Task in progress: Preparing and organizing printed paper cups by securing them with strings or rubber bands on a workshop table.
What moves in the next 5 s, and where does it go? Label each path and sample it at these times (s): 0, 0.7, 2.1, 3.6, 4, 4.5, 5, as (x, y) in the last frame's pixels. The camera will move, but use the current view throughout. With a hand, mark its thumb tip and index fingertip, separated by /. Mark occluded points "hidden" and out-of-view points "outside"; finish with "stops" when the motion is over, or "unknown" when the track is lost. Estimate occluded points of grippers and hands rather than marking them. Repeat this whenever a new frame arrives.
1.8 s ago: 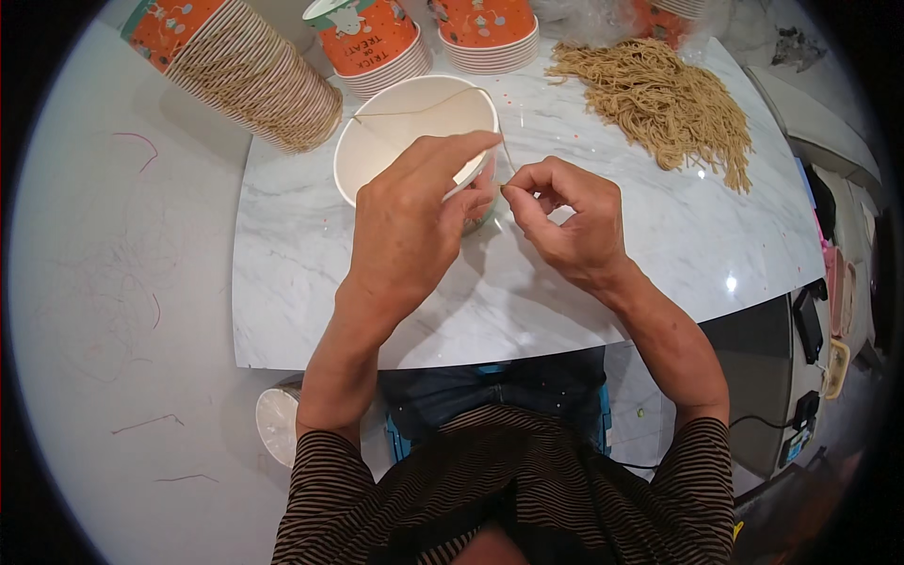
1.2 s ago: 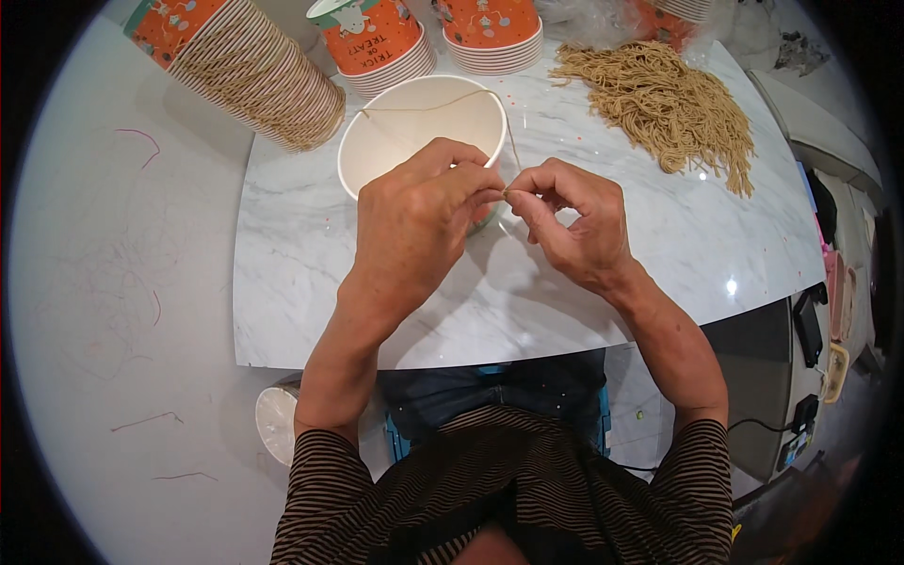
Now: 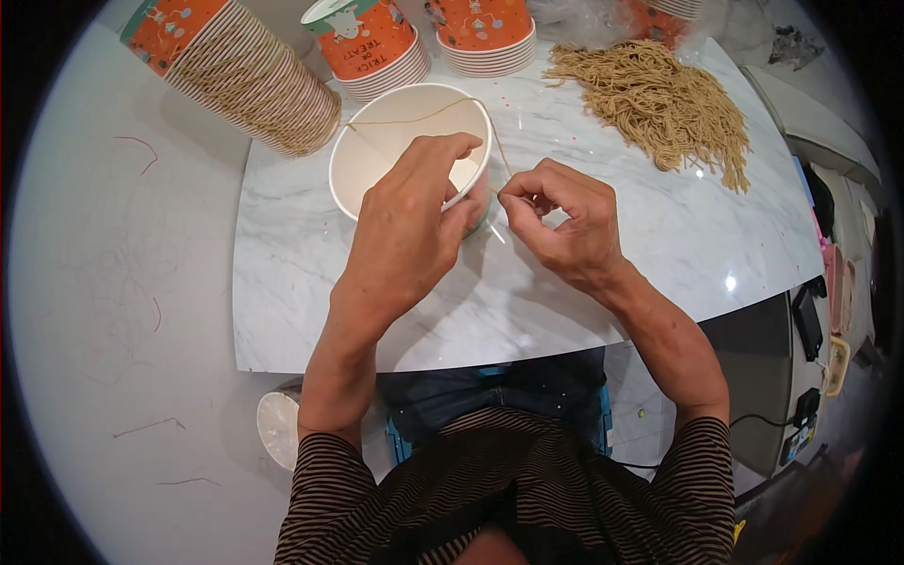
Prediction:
orange printed paper cup: (415, 158) (421, 157) (429, 156) (407, 185) (428, 178) (442, 162) (461, 147)
piece of tan twine: (476, 100) (483, 99) (486, 96) (437, 135) (509, 170) (505, 131) (530, 127)
left hand: (467, 209)/(471, 147) (469, 209)/(479, 148) (448, 165)/(465, 128) (468, 190)/(478, 198) (475, 181)/(471, 175) (494, 183)/(489, 188) (504, 154)/(500, 169)
right hand: (512, 201)/(511, 198) (509, 197)/(507, 194) (508, 194)/(506, 162) (496, 219)/(488, 178) (531, 200)/(518, 154) (531, 157)/(518, 157) (522, 187)/(524, 164)

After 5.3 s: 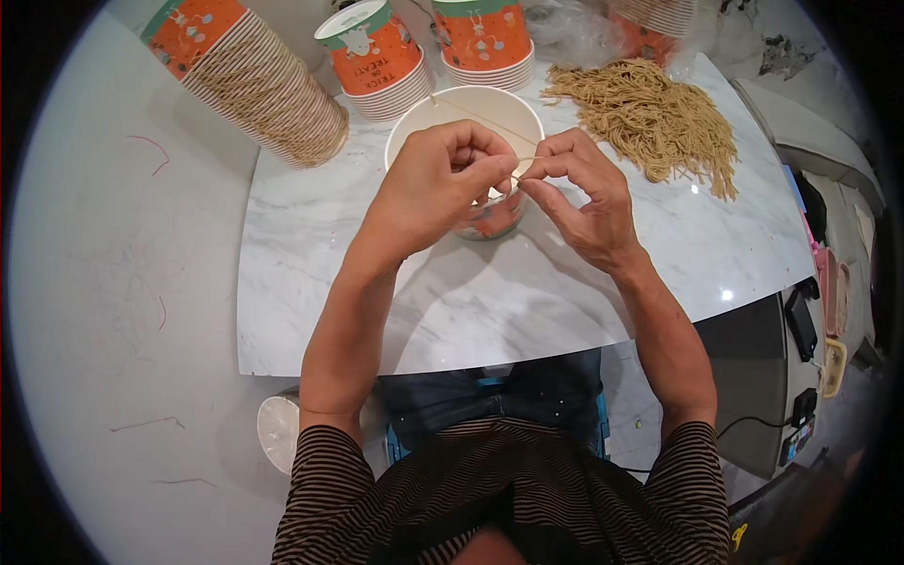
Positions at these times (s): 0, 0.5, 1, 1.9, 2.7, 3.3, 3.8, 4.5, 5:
left hand: (504, 162)/(502, 168) (508, 184)/(501, 145) (525, 182)/(515, 134) (526, 184)/(528, 161) (529, 180)/(521, 155) (519, 182)/(511, 149) (520, 181)/(505, 163) (512, 180)/(516, 171) (514, 177)/(516, 167)
right hand: (529, 189)/(531, 178) (532, 189)/(538, 178) (538, 184)/(545, 176) (550, 183)/(549, 175) (542, 189)/(538, 178) (538, 193)/(539, 179) (540, 193)/(541, 188) (541, 189)/(543, 179) (541, 188)/(540, 175)

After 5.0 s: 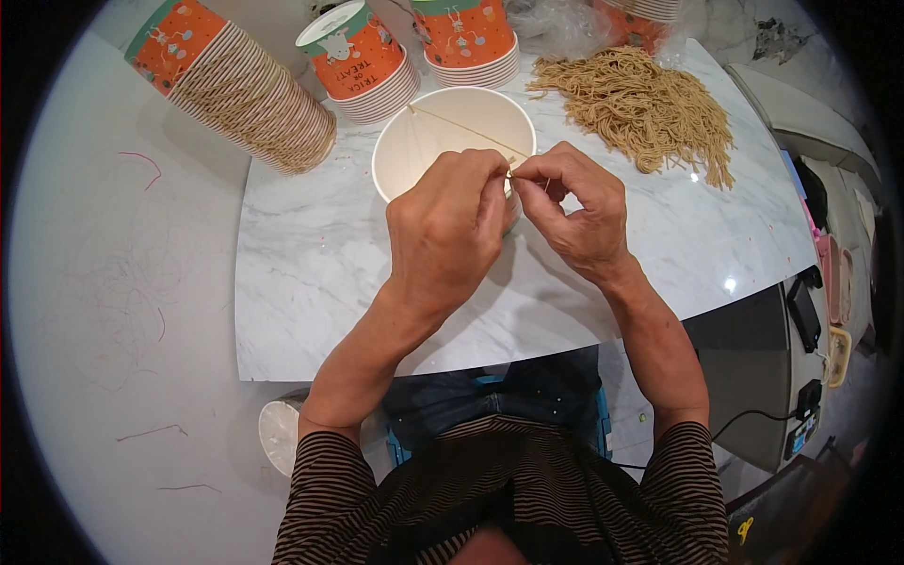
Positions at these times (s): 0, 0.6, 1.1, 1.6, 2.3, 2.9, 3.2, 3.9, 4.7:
piece of tan twine: (517, 153) (516, 153) (516, 153) (520, 151) (528, 153) (529, 153) (537, 148) (540, 150) (547, 142)
left hand: (493, 175)/(494, 165) (498, 195)/(495, 169) (503, 186)/(497, 191) (505, 175)/(500, 184) (507, 181)/(503, 186) (512, 184)/(504, 192) (505, 183)/(502, 191) (510, 189)/(505, 162) (502, 181)/(504, 167)
right hand: (523, 185)/(521, 172) (523, 184)/(521, 173) (525, 184)/(523, 172) (523, 188)/(523, 170) (519, 189)/(531, 175) (522, 187)/(527, 171) (529, 182)/(526, 169) (535, 178)/(537, 173) (549, 166)/(549, 166)

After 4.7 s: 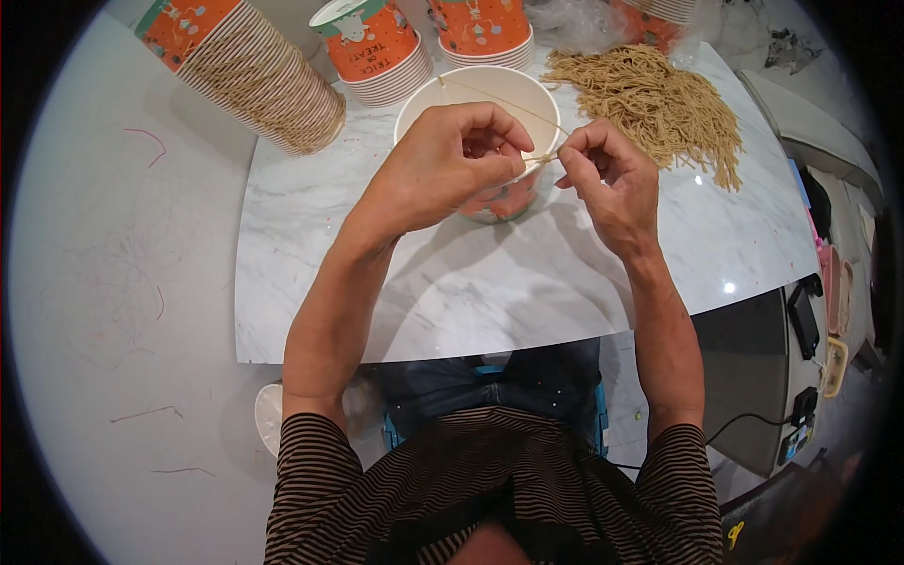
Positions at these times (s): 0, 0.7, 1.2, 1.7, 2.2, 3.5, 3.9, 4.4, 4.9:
orange printed paper cup: (480, 140) (481, 137) (506, 137) (505, 142) (507, 132) (507, 134) (520, 132) (520, 156) (500, 188)
piece of tan twine: (562, 131) (561, 127) (576, 136) (592, 125) (593, 135) (592, 137) (599, 149) (567, 147) hidden
left hand: (517, 167)/(518, 153) (512, 162)/(527, 145) (555, 163)/(554, 163) (550, 180)/(545, 180) (519, 183)/(526, 160) (523, 201)/(532, 190) (516, 199)/(534, 176) (472, 144)/(487, 106) (434, 137)/(441, 119)
right hand: (562, 155)/(563, 155) (569, 147)/(569, 150) (595, 130)/(581, 127) (613, 132)/(606, 114) (598, 181)/(589, 162) (595, 200)/(592, 192) (606, 155)/(602, 148) (581, 198)/(587, 167) (560, 220)/(566, 177)

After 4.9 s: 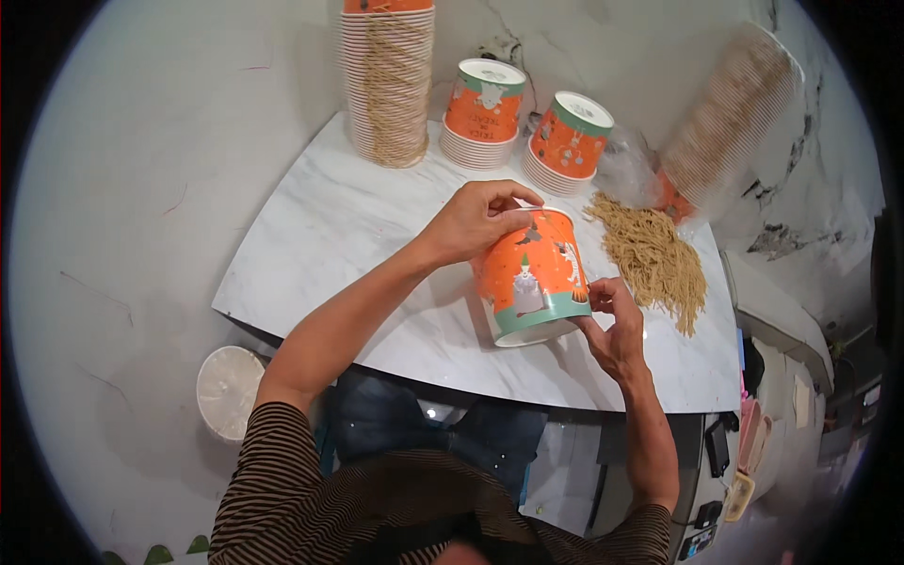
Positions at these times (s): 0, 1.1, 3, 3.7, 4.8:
orange printed paper cup: (533, 275) outside outside outside outside
left hand: (526, 218)/(532, 208) (434, 210)/(435, 206) (427, 220)/(428, 220) (429, 212)/(430, 208) (550, 216)/(555, 185)
right hand: (571, 315)/(590, 287) outside outside (578, 100)/(578, 94) (581, 125)/(582, 124)

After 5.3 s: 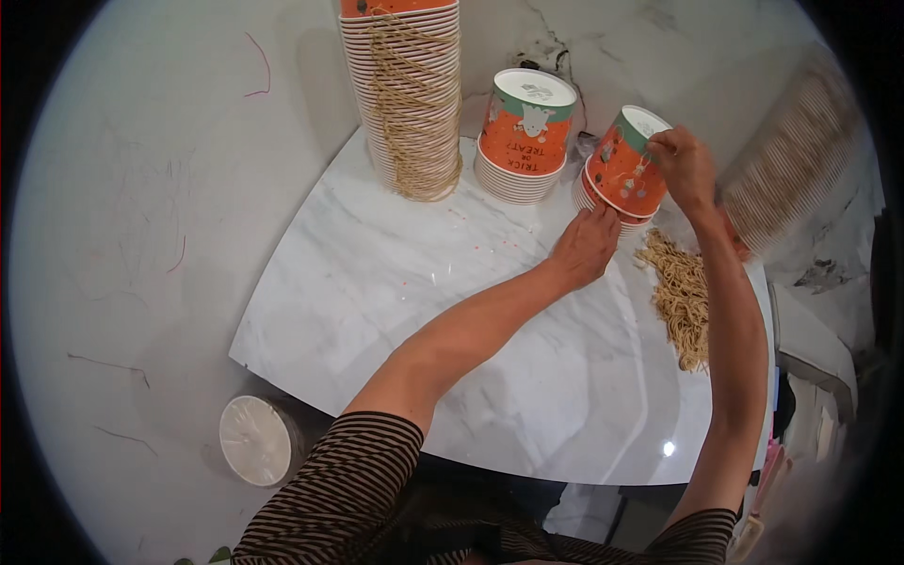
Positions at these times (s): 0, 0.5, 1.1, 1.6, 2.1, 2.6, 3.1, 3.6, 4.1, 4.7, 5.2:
orange printed paper cup: (630, 162) (680, 125) (563, 250) (559, 254) (550, 257) (549, 258) (548, 268) (553, 277) (566, 276) stops
left hand: (611, 248)/(613, 227) (611, 252)/(601, 210) (535, 297)/(531, 253) (532, 303)/(525, 244) (528, 295)/(521, 250) (521, 287)/(516, 254) (525, 296)/(519, 265) (519, 295)/(516, 271) (568, 374)/(585, 376) (678, 347)/(693, 333) (690, 301)/(692, 294)
right hand: (654, 144)/(657, 138) (755, 156)/(746, 148) (607, 287)/(592, 291) (588, 303)/(578, 302) (586, 304)/(577, 304) (587, 304)/(577, 302) (586, 305)/(575, 303) (585, 314)/(577, 310) (743, 339)/(738, 335) (729, 349)/(725, 345) (716, 349)/(715, 342)

